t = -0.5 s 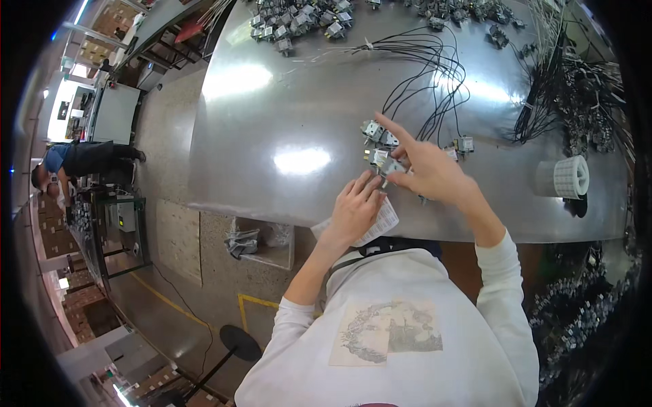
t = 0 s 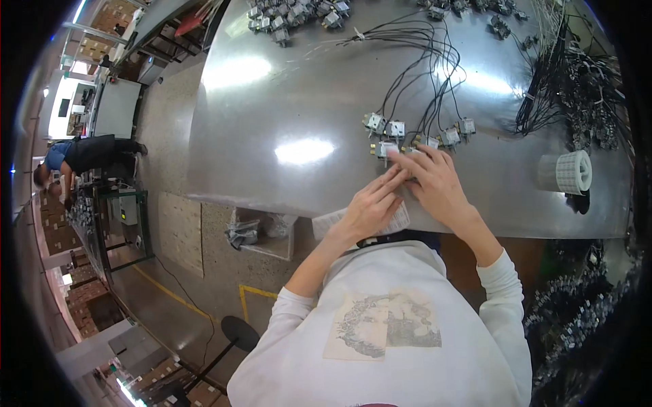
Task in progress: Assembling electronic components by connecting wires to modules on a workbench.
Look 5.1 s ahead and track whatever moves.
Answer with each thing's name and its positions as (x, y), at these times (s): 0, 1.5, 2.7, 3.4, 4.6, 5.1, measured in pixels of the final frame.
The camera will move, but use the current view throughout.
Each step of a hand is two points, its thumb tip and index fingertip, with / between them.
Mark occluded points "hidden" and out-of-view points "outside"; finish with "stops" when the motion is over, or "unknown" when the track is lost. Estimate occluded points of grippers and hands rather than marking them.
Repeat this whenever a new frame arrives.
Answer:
white sheet of sticker labels: (392, 219) (347, 215) (342, 214) (378, 200) (380, 198) (381, 193)
tied bunch of metal modules with black wires: (413, 140) (414, 141) (415, 146) (416, 149) (435, 159) (437, 152)
left hand: (398, 200)/(393, 199) (404, 182)/(407, 166) (411, 183)/(410, 172) (378, 178)/(376, 174) (392, 169)/(385, 167) (390, 168)/(387, 162)
right hand: (414, 179)/(396, 154) (420, 165)/(420, 159) (421, 160)/(417, 143) (413, 185)/(406, 162) (398, 190)/(402, 187) (403, 173)/(409, 165)

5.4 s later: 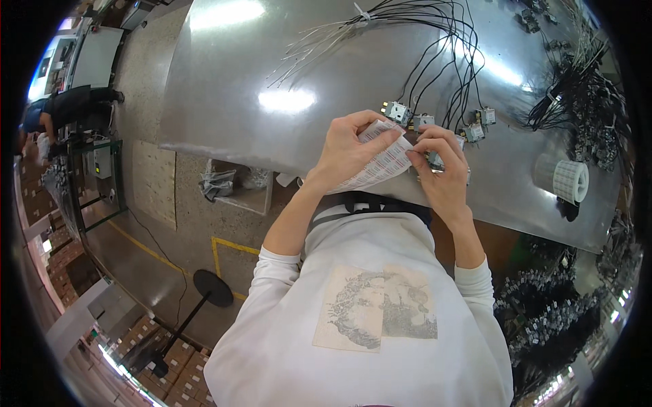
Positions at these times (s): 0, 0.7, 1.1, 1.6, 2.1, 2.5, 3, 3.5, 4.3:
white sheet of sticker labels: (381, 163) (352, 182) (352, 181) (356, 180) (354, 181) (355, 181) (357, 178) (356, 178) (364, 176)
tied bunch of metal modules with black wires: (448, 128) (435, 128) (433, 126) (434, 125) (434, 124) (433, 125) (436, 125) (426, 122) (423, 116)
left hand: (395, 135)/(392, 127) (426, 162)/(420, 151) (431, 160)/(425, 151) (429, 158)/(427, 151) (427, 161)/(425, 152) (430, 161)/(428, 152) (434, 155)/(432, 141) (433, 155)/(430, 142) (441, 155)/(437, 142)
right hand: (416, 148)/(420, 146) (441, 119)/(444, 115) (443, 116)/(446, 114) (444, 119)/(448, 114) (445, 116)/(448, 113) (444, 116)/(448, 112) (453, 111)/(467, 108) (415, 105)/(418, 99) (410, 101)/(418, 98)

